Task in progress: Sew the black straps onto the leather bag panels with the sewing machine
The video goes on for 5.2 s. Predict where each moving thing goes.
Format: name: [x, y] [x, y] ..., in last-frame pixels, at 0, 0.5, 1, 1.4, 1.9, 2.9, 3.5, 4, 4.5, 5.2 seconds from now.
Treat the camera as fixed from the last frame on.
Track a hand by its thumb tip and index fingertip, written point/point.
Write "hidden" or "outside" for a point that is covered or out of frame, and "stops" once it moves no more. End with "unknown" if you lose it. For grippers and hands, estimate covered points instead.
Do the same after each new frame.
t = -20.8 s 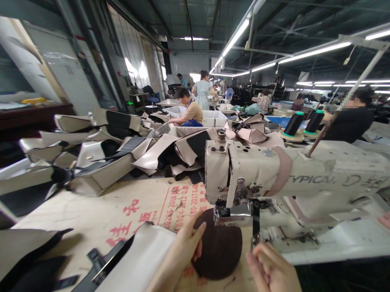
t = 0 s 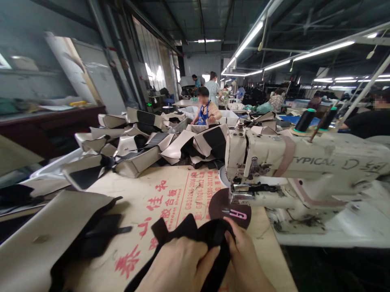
beige leather bag panel with black lining and straps: [192, 255] [189, 252] [194, 247] [204, 247] [194, 254] [206, 197] [202, 198] [194, 195] stops
left hand: [215, 248]/[206, 267] [217, 222]/[225, 219] [213, 224]/[217, 227] [206, 230]/[214, 225] [203, 235]/[210, 241] unknown
right hand: [229, 231]/[226, 218] [232, 231]/[227, 219] [231, 225]/[225, 227] [231, 221]/[225, 223] [229, 224]/[226, 232] [233, 193]/[227, 197] [233, 190]/[226, 195] [232, 191]/[229, 196] [235, 191]/[229, 198] [233, 190]/[231, 202]

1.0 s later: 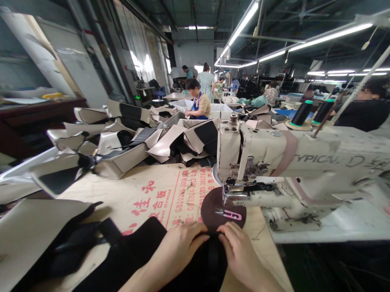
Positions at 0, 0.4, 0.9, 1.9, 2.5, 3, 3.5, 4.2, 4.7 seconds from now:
beige leather bag panel with black lining and straps: [180, 266] [192, 264] [179, 274] [195, 203] [191, 204] [181, 200] stops
left hand: [203, 236]/[208, 237] [194, 242]/[205, 234] [191, 249]/[200, 255] unknown
right hand: [223, 234]/[217, 237] [224, 230]/[217, 231] [221, 234]/[217, 243] [226, 196]/[220, 201] [226, 192]/[218, 198] [225, 194]/[222, 199] [228, 194]/[222, 201] [226, 193]/[224, 205] [226, 192]/[225, 204]

